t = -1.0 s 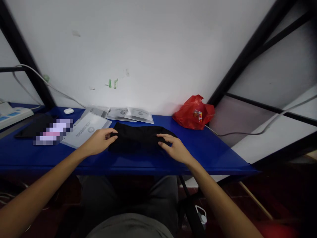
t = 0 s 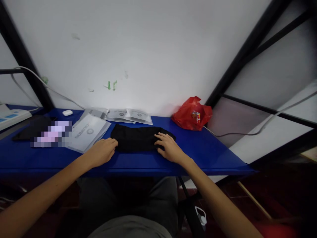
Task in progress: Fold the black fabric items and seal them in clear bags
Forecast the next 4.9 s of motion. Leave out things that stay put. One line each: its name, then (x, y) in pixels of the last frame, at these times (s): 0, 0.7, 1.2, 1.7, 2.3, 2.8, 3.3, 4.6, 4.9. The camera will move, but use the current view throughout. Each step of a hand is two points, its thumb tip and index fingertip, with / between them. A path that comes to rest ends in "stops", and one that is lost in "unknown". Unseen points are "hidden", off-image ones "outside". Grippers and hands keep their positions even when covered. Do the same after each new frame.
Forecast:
black fabric item: (140, 139) (140, 143) (139, 143) (140, 144) (131, 142) (140, 143) (133, 141) (139, 141) (137, 141)
left hand: (114, 148)/(117, 149) (120, 133)/(121, 128) (122, 143)/(121, 135) (119, 149)/(114, 146) (104, 127)/(101, 128) (133, 145)/(134, 140) (120, 136)/(116, 136) (138, 142)/(141, 138) (128, 143)/(131, 140)
right hand: (158, 149)/(154, 146) (151, 133)/(150, 128) (152, 142)/(151, 135) (163, 136)/(165, 130) (164, 135)/(162, 133) (161, 135)/(160, 131) (134, 142)/(131, 139) (160, 139)/(158, 136) (148, 138)/(144, 133)

